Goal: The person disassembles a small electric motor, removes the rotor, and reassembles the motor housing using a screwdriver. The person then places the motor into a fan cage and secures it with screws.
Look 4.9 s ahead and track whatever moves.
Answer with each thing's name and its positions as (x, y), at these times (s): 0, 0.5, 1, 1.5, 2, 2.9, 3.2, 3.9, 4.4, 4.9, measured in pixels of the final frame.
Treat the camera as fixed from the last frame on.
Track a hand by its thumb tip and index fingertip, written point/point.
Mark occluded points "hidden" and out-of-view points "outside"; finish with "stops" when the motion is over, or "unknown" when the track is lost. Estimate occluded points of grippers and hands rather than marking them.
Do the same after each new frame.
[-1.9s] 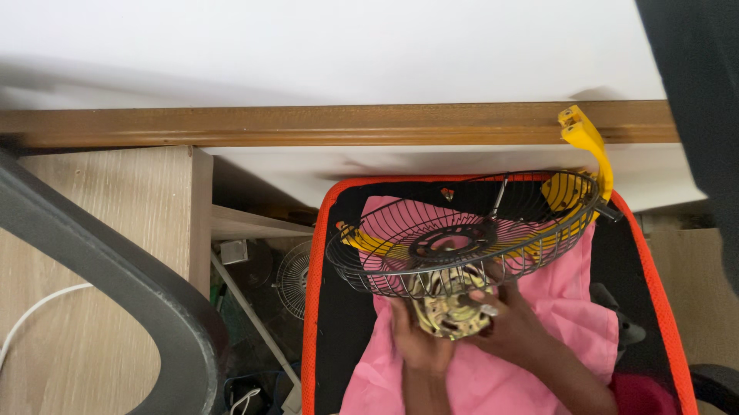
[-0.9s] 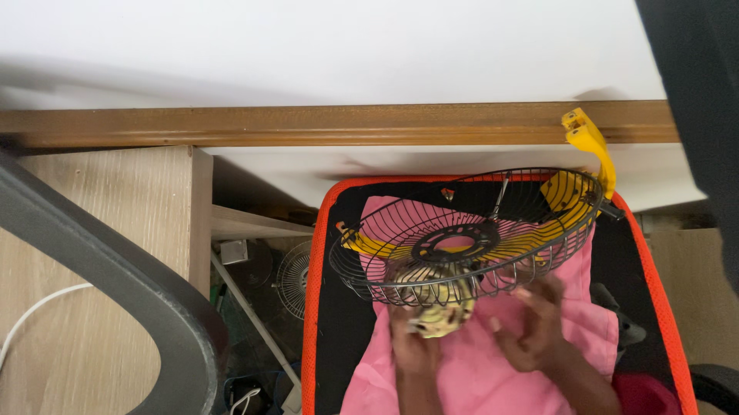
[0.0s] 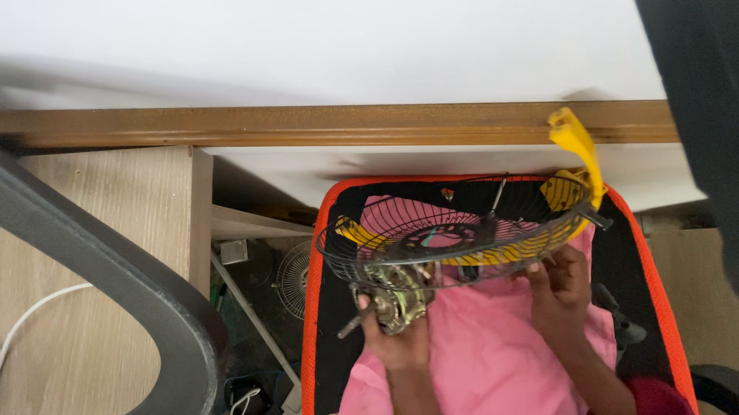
brass-colored electric motor: (398, 295) (414, 290) (438, 292) (458, 294) (459, 294) (461, 293) (460, 293) (450, 297) stops
black wire fan cage with yellow bracket: (450, 235) (455, 232) (452, 232) (466, 233) stops
left hand: (367, 306)/(376, 273) (393, 294)/(382, 258) (424, 293)/(402, 257) (470, 295)/(437, 253) (469, 295)/(434, 254) (433, 301)/(426, 254) (466, 291)/(430, 254) (478, 299)/(432, 271) (485, 299)/(436, 273) (482, 297)/(429, 274)
right hand: (534, 265)/(547, 245) (531, 245)/(529, 216) (519, 241)/(516, 217) (516, 248)/(520, 227) (524, 274)/(519, 258) (520, 292)/(529, 290) (515, 293)/(518, 282) (511, 295)/(513, 289) (500, 305)/(503, 291) (506, 297)/(509, 286)

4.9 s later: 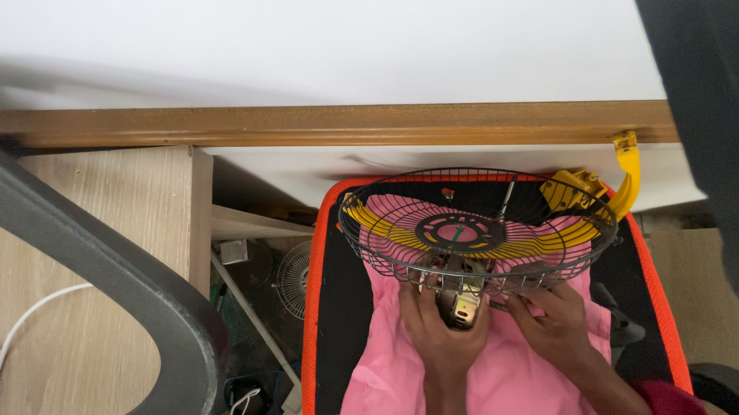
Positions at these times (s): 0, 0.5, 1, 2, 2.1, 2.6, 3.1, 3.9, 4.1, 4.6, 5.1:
left hand: (483, 296)/(430, 274) (486, 298)/(434, 276) (492, 295)/(442, 271) (504, 297)/(451, 275) (503, 295)/(448, 274) (505, 294)/(449, 271) (505, 300)/(436, 274) (508, 301)/(439, 271) (498, 294)/(438, 271) (482, 295)/(426, 272) (480, 292)/(427, 267)
right hand: (507, 296)/(510, 286) (510, 297)/(509, 292) (505, 297)/(510, 297) (507, 295)/(504, 283) (507, 294)/(503, 284) (514, 289)/(505, 289) (503, 294)/(504, 291) (508, 292)/(507, 287) (501, 298)/(509, 290) (537, 291)/(543, 287) (500, 306)/(497, 281)

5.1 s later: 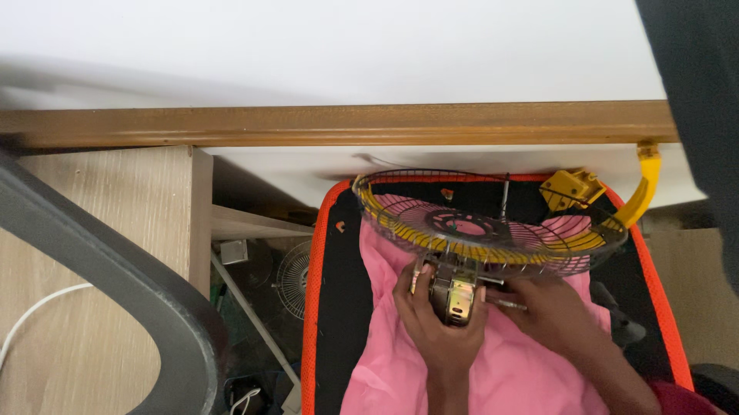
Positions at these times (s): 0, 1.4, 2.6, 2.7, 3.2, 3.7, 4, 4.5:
brass-colored electric motor: (448, 290) (449, 288) (447, 288) (447, 287) (448, 288) (436, 309) (442, 307) (450, 291)
black wire fan cage with yellow bracket: (484, 224) (496, 209) (493, 232) (493, 234) (500, 228) (465, 205) (417, 193) (437, 197)
dark-handled screwdriver: (503, 232) (503, 232) (503, 232) (503, 232) (503, 232) (503, 232) (503, 232) (552, 236)
long silver screw: (491, 280) (490, 281) (490, 280) (490, 280) (490, 282) (485, 304) (491, 309) (495, 284)
left hand: (480, 291)/(427, 266) (482, 291)/(429, 264) (480, 290)/(428, 262) (482, 289)/(428, 262) (480, 291)/(427, 263) (470, 313)/(419, 298) (475, 316)/(423, 296) (482, 290)/(431, 269)
right hand: (500, 304)/(497, 280) (567, 249)/(611, 208) (569, 249)/(578, 230) (571, 247)/(569, 236) (596, 277)/(590, 276) (580, 261)/(572, 243) (506, 243)/(501, 234) (505, 267)/(514, 230)

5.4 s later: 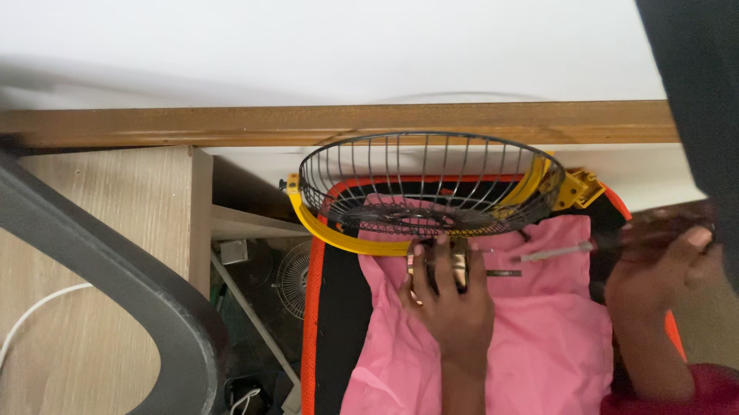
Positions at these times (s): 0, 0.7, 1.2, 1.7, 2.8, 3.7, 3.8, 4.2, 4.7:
dark-handled screwdriver: (612, 241) (568, 225) (572, 222) (574, 223) (577, 226) stops
left hand: (469, 260)/(470, 243) (489, 238)/(465, 230) (483, 249)/(476, 235) (486, 252)/(488, 239) (513, 260)/(507, 246) stops
right hand: (691, 236)/(686, 215) (640, 223)/(634, 214) (636, 211)/(629, 202) (647, 209)/(638, 197) (650, 209)/(642, 204) (651, 211)/(645, 205) stops

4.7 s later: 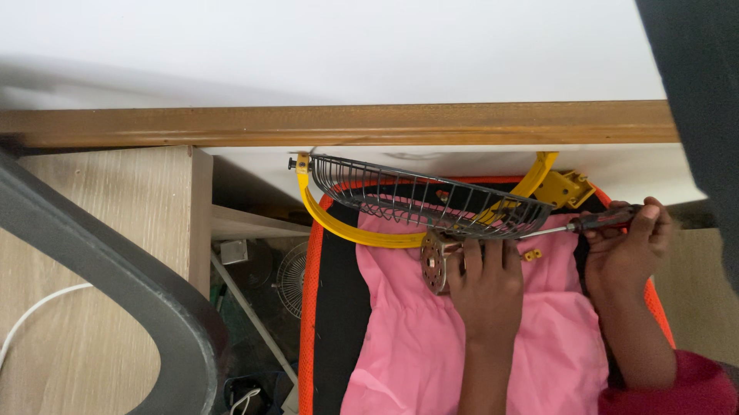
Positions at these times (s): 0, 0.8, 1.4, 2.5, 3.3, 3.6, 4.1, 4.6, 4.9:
brass-colored electric motor: (453, 262) (450, 260) (435, 257) (434, 257) (434, 257) (433, 258) (428, 264) stops
dark-handled screwdriver: (578, 225) (579, 219) (573, 217) (566, 213) (557, 212) (556, 211) (551, 218) (552, 222) (559, 225)
left hand: (513, 255)/(503, 240) (505, 251)/(500, 235) (476, 248)/(474, 236) (466, 256)/(465, 233) (461, 256)/(458, 237) (460, 256)/(459, 238) (455, 258)/(455, 242) (457, 252)/(451, 249) (459, 258)/(456, 245)
right hand: (653, 211)/(644, 206) (620, 216)/(658, 194) (601, 222)/(659, 201) (590, 218)/(640, 191) (582, 212)/(632, 187) (581, 216)/(634, 188) (575, 220)/(628, 190) (577, 235)/(633, 199) (582, 238)/(641, 207)

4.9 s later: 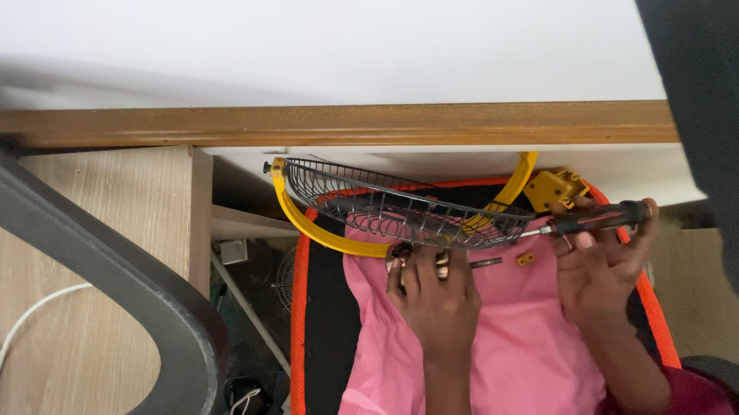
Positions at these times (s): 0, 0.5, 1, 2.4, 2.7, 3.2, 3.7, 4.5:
brass-colored electric motor: (423, 269) (437, 267) (441, 262) stops
dark-handled screwdriver: (560, 226) (586, 233) (578, 225) (571, 224) (571, 225) (579, 223) (573, 222) (566, 220)
left hand: (458, 259)/(456, 246) (476, 260)/(470, 247) (476, 258)/(473, 241) (466, 257)/(468, 243) (466, 257)/(468, 245) (471, 260)/(468, 242) (474, 258)/(470, 235) (478, 258)/(475, 233)
right hand: (583, 239)/(643, 208) (606, 237)/(671, 216) (621, 235)/(663, 206) (591, 237)/(649, 208) (596, 226)/(650, 204) (599, 231)/(664, 201) (597, 224)/(656, 202) (593, 232)/(651, 204)

